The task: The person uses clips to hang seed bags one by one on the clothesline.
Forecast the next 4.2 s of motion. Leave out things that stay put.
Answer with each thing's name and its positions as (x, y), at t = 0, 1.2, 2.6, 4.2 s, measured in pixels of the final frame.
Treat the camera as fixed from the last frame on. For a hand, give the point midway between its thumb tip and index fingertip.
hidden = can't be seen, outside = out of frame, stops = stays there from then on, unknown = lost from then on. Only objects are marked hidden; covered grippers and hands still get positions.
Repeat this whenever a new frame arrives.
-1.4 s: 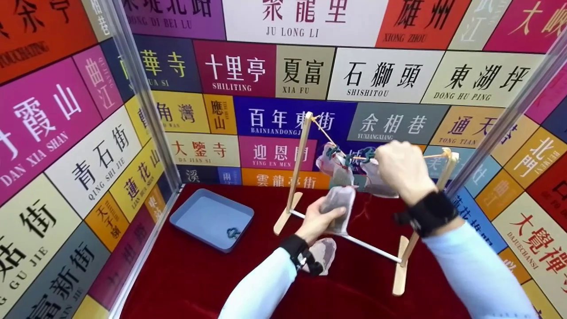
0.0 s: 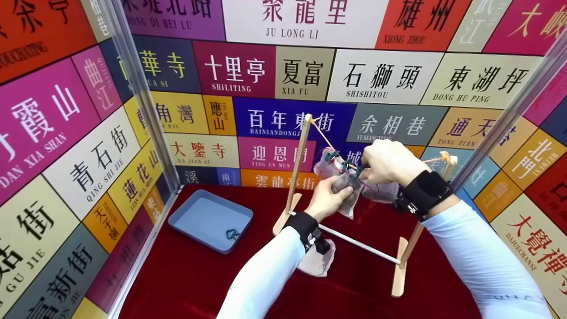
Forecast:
teal clip: (232, 234) hidden (234, 236) (337, 234)
left hand: (355, 181) (259, 197) (239, 234) (324, 235)
right hand: (375, 169) (357, 221) (353, 256) (345, 237)

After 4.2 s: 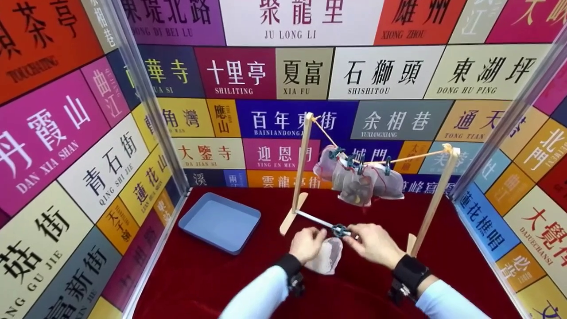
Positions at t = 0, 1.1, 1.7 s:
white mesh seed bag: (326, 256) (313, 207) (311, 171)
teal clip: (340, 231) (332, 196) (336, 142)
left hand: (330, 233) (324, 211) (316, 170)
right hand: (350, 235) (348, 199) (354, 136)

